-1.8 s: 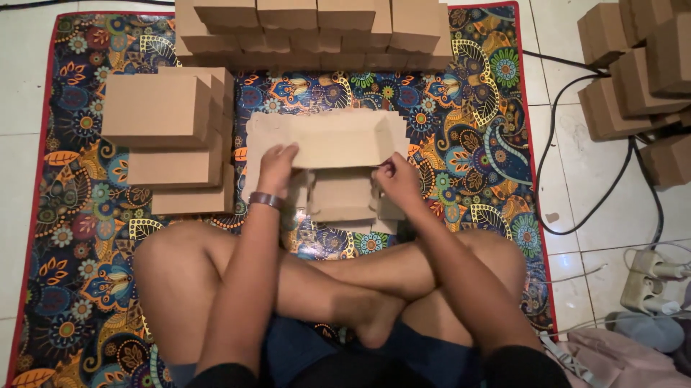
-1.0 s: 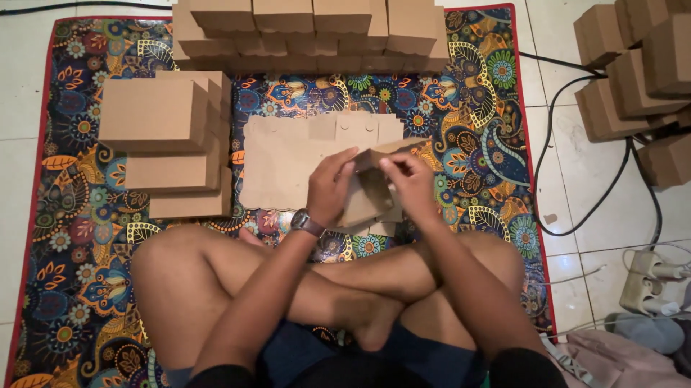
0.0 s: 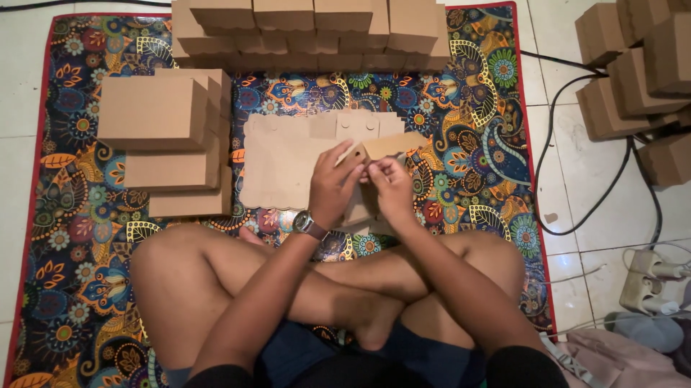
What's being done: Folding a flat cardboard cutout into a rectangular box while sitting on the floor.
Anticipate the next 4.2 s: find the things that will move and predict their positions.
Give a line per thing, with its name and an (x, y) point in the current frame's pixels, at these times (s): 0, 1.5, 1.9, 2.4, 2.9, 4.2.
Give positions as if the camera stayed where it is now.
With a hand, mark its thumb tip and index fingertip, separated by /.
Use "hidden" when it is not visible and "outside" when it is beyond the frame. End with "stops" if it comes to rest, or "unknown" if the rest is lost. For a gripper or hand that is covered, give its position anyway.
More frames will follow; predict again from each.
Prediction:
brown cardboard box with scalloped lid: (369, 172) (329, 161) (329, 160) (329, 159) (326, 158) (356, 168)
left hand: (361, 165)/(362, 158) (366, 165)/(346, 165) (362, 168)/(359, 165) (361, 169)/(361, 162) (365, 173)/(356, 151) (315, 155)/(326, 131)
right hand: (374, 169)/(371, 165) (375, 161)/(374, 153) (368, 163)/(369, 160) (368, 164)/(367, 162) (367, 167)/(366, 160) (400, 167)/(394, 143)

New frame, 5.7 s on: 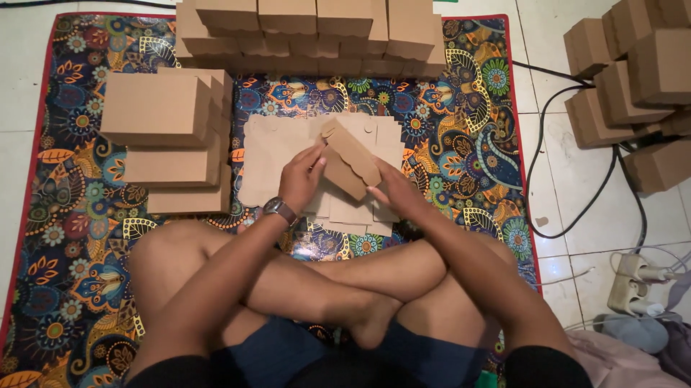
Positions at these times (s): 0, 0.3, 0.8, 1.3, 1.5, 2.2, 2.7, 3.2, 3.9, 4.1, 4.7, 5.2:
brown cardboard box with scalloped lid: (349, 161) (345, 163) (335, 169) (391, 75) outside outside (397, 17) stops
flat die-cut cardboard sheet: (318, 170) (318, 170) (318, 170) (318, 170) (318, 170) (318, 170) (318, 170) (318, 170) (314, 205) (312, 252) (389, 251) (336, 212)
left hand: (323, 161)/(323, 146) (324, 159)/(324, 149) (326, 163)/(309, 150) (327, 157)/(317, 143) (327, 203)/(329, 157) (329, 207)/(330, 160) (330, 204)/(330, 159) (324, 218)/(339, 174) (329, 216)/(328, 191) (338, 219)/(334, 200) (310, 195)/(312, 193) (307, 194)/(305, 184)
right hand: (366, 188)/(373, 158) (368, 191)/(371, 160) (353, 216)/(341, 189) (400, 108)/(410, 83) (417, 23)/outside (384, 19)/outside (452, 17)/(454, 23) (373, 169)/(370, 153) (367, 206)/(363, 199) (363, 204)/(363, 198) (405, 168)/(403, 149) (359, 193)/(363, 176)

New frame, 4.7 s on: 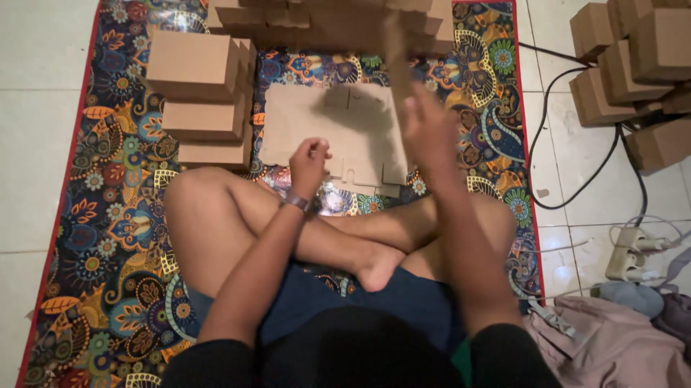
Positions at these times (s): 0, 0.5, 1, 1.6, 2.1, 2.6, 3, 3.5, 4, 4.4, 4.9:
flat die-cut cardboard sheet: (399, 86) (357, 126) (356, 122) (358, 123) (359, 122) (358, 118) (356, 118) (357, 116) (356, 134) stops
left hand: (324, 142)/(325, 141) (318, 154)/(317, 146) (312, 145)/(310, 136) (355, 166)/(349, 163) (325, 151)/(319, 148) (338, 152)/(336, 153) (331, 151)/(339, 144) (332, 158)/(331, 137) (331, 157)/(323, 157) (323, 137)/(311, 127) (361, 145)/(345, 138)
right hand: (412, 100)/(411, 86) (367, 154)/(371, 139) (384, 162)/(395, 154) (362, 168)/(362, 159) (397, 177)/(398, 166) (376, 179)/(371, 155) (369, 184)/(366, 154) (361, 169)/(365, 146) (381, 157)/(379, 159) (390, 146)/(394, 136) (372, 160)/(369, 150)

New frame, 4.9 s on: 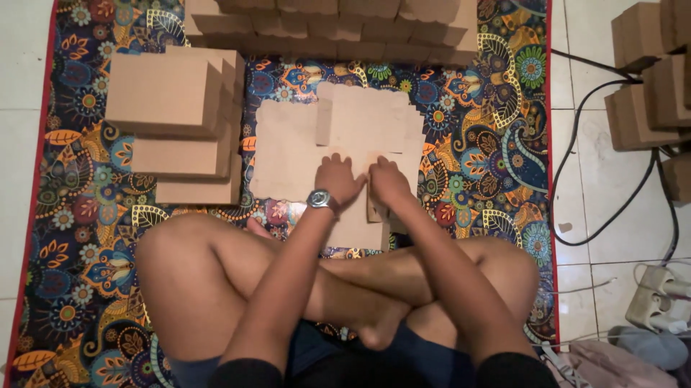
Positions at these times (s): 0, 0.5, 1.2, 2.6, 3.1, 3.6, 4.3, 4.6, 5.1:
left hand: (364, 176)/(347, 164) (343, 149)/(326, 130) (343, 121)/(343, 119) (358, 221)/(351, 210) (340, 218)/(342, 208) (339, 194)/(341, 187) (345, 222)/(359, 179) (339, 215)/(359, 184) (341, 172)/(348, 160)
right hand: (377, 187)/(374, 174) (404, 157)/(405, 139) (388, 136)/(413, 111) (369, 199)/(368, 199) (383, 236)/(373, 217) (380, 202)/(382, 191) (373, 207)/(369, 175) (383, 222)/(369, 186) (388, 177)/(384, 164)

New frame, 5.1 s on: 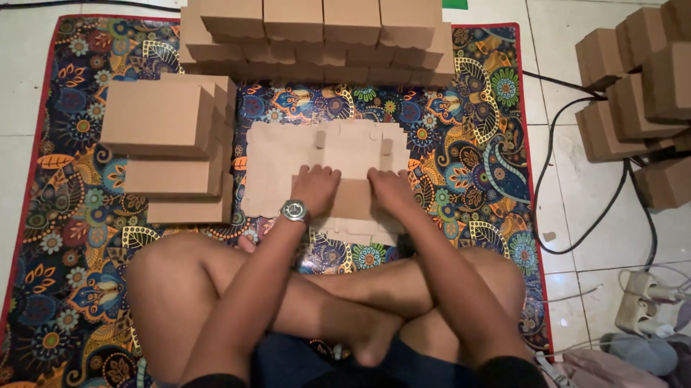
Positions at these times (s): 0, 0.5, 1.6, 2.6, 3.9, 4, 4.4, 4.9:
flat die-cut cardboard sheet: (352, 183) (345, 184) (343, 203) (345, 198) (351, 231) (354, 237) (363, 207) (360, 198)
left hand: (329, 191)/(335, 179) (333, 216)/(342, 168) (320, 161)/(311, 146) (323, 166)/(328, 157) (337, 214)/(342, 213) (333, 224)/(343, 220) (356, 162)/(358, 135) (318, 218)/(301, 210)
right hand: (375, 195)/(371, 182) (353, 218)/(353, 170) (378, 185)/(377, 168) (375, 167)/(375, 159) (422, 209)/(415, 204) (420, 198)/(416, 195) (421, 200)/(423, 193) (341, 253)/(345, 229)

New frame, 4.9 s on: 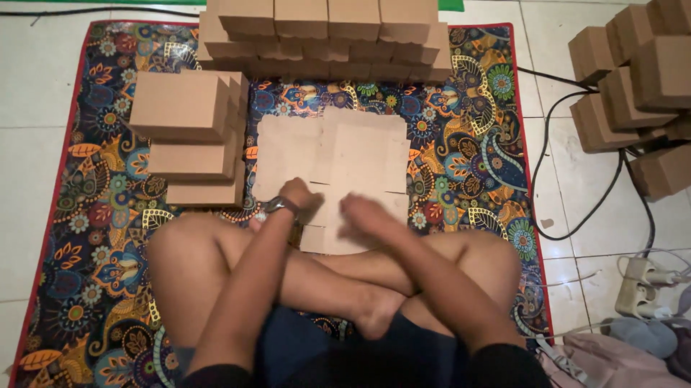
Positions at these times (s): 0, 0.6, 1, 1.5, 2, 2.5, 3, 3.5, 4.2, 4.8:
flat die-cut cardboard sheet: (360, 183) (359, 180) (358, 163) (363, 158) (364, 158) (363, 157) (356, 151) (334, 143) stops
left hand: (320, 203)/(304, 197) (315, 190)/(312, 186) (316, 178)/(308, 173) (325, 190)/(318, 179) (335, 196)/(325, 184) (341, 197)/(337, 193) (322, 182)/(314, 173) (358, 193)/(353, 187) (345, 184)/(352, 177) (344, 185)/(356, 176)
right hand: (342, 234)/(346, 213) (318, 256)/(321, 220) (332, 223)/(330, 217) (349, 199)/(350, 198) (348, 200)/(345, 198) (348, 199)/(342, 191) (387, 183)/(402, 163) (371, 186)/(376, 186) (356, 182)/(362, 190) (358, 186)/(358, 185)

